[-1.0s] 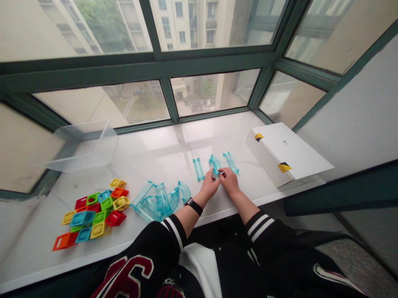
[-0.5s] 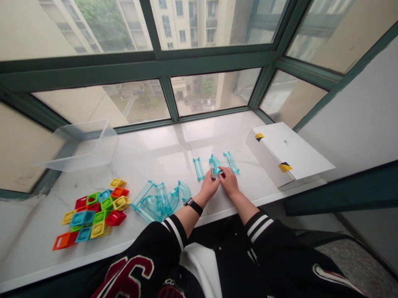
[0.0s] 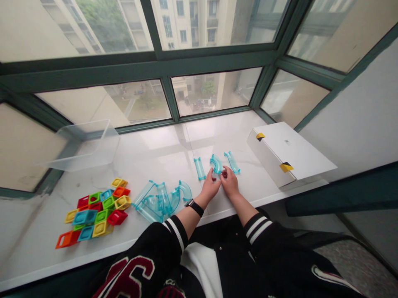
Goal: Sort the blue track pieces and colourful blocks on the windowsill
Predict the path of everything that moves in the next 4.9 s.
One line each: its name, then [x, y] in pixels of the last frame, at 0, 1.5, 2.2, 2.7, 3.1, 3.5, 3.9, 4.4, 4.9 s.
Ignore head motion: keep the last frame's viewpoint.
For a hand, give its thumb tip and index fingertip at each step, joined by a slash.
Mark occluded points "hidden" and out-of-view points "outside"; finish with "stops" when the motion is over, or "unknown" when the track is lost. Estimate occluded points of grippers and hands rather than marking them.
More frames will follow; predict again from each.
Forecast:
wavy translucent blue track piece: hidden hidden hidden hidden hidden hidden [165, 202] [166, 200] [173, 194]
left hand: [221, 181]/[213, 167] [198, 183]/[197, 170] [148, 216]/[149, 209] [149, 218]/[150, 211] [149, 219]/[151, 212] [164, 218]/[160, 205] [165, 215]/[164, 204] stops
right hand: [222, 175]/[222, 167] [227, 179]/[226, 174] [217, 191]/[215, 189] [196, 204]/[192, 204] [175, 216]/[167, 210] [176, 216]/[167, 210] [175, 214]/[169, 211] [174, 207]/[179, 202] [184, 194]/[192, 194]

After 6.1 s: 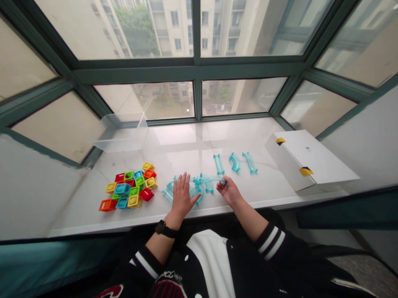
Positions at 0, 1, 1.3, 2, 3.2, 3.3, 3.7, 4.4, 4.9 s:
wavy translucent blue track piece: [212, 180] [210, 181] [208, 183] [225, 178] [252, 159] [252, 159] [251, 159] [251, 160] [253, 148]
left hand: [199, 192]/[190, 176] [198, 184]/[197, 179] [195, 186]/[194, 182] [177, 196]/[176, 186] [173, 199]/[171, 189] stops
right hand: [223, 175]/[224, 179] [226, 179]/[225, 180] [222, 185]/[219, 181] [238, 191]/[236, 182] [251, 163]/[258, 164] [251, 163]/[258, 164] [250, 164]/[257, 165] [249, 167]/[255, 167] [257, 160]/[259, 159]

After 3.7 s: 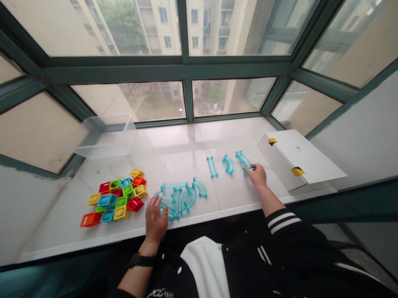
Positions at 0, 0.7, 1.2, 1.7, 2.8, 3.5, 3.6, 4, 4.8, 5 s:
wavy translucent blue track piece: [245, 161] [245, 161] [246, 150] [198, 209] [190, 195] [230, 165] [244, 159] [249, 159] [245, 161] [244, 161]
left hand: [166, 208]/[162, 197] [167, 208]/[163, 197] [165, 209]/[161, 198] [189, 191]/[203, 203] [188, 193]/[186, 188] [173, 197]/[170, 190] [167, 201]/[162, 192] [166, 206]/[160, 196] stops
right hand: [244, 166]/[250, 166] [243, 169]/[249, 168] [251, 162]/[253, 161] [218, 206]/[211, 192] [203, 203]/[203, 192] [237, 180]/[240, 174] [249, 173]/[253, 170] [249, 166]/[256, 165] [245, 167]/[252, 166] [245, 167]/[251, 166]

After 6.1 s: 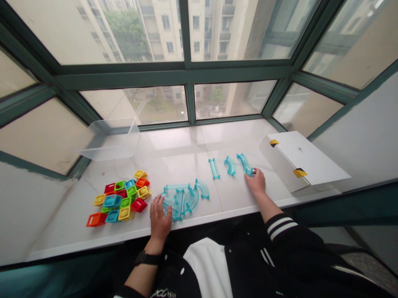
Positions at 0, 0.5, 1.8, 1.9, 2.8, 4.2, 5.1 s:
straight translucent blue track piece: [177, 187] [177, 187] [177, 187] [177, 188] [177, 181] [213, 184] [214, 173]
left hand: [169, 207]/[164, 196] [170, 207]/[165, 196] [174, 209]/[174, 198] [174, 209]/[175, 198] [175, 209]/[175, 198] [210, 202]/[210, 196] [218, 195]/[220, 185]
right hand: [246, 174]/[253, 169] [247, 175]/[254, 169] [187, 189]/[186, 186] [186, 188]/[185, 188] [188, 182]/[186, 182] [224, 194]/[224, 188] [222, 187]/[219, 180]

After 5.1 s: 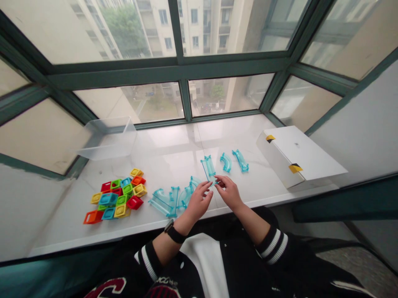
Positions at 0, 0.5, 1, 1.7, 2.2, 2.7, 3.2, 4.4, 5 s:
left hand: [212, 191]/[214, 182] [213, 186]/[212, 175] [214, 180]/[211, 172] [215, 180]/[209, 171] stops
right hand: [216, 184]/[213, 177] [218, 175]/[218, 168] [216, 171]/[215, 166] [216, 175]/[216, 167] [217, 178]/[215, 171] stops

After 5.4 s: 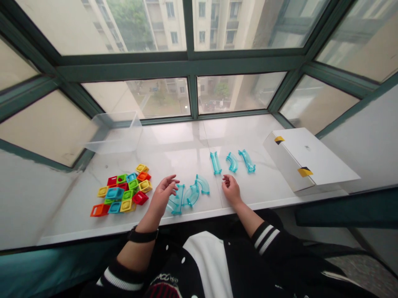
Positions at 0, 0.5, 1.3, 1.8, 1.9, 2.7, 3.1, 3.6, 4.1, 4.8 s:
straight translucent blue track piece: [164, 204] [164, 204] [165, 202] [164, 198] [162, 197] [160, 196] [159, 196] [160, 195] [160, 197] [148, 199]
curved translucent blue track piece: [166, 195] [166, 195] [166, 195] [172, 194] [172, 192] [180, 191] [181, 188] [185, 184] [184, 184] [186, 194]
left hand: [176, 182]/[175, 176] [162, 200]/[160, 208] [169, 206]/[168, 210] [165, 203]/[166, 205] [164, 202]/[163, 206] [165, 200]/[161, 206] [163, 199]/[159, 206] [162, 198]/[159, 208] [164, 201]/[160, 209] [149, 203]/[149, 211]
right hand: [224, 182]/[224, 176] [223, 186]/[221, 181] [223, 187]/[220, 182] [222, 187]/[219, 182] [222, 187]/[219, 182] [222, 187]/[219, 182] [222, 187]/[219, 182] [222, 187]/[219, 182] [184, 188]/[182, 182] [187, 190]/[184, 190]

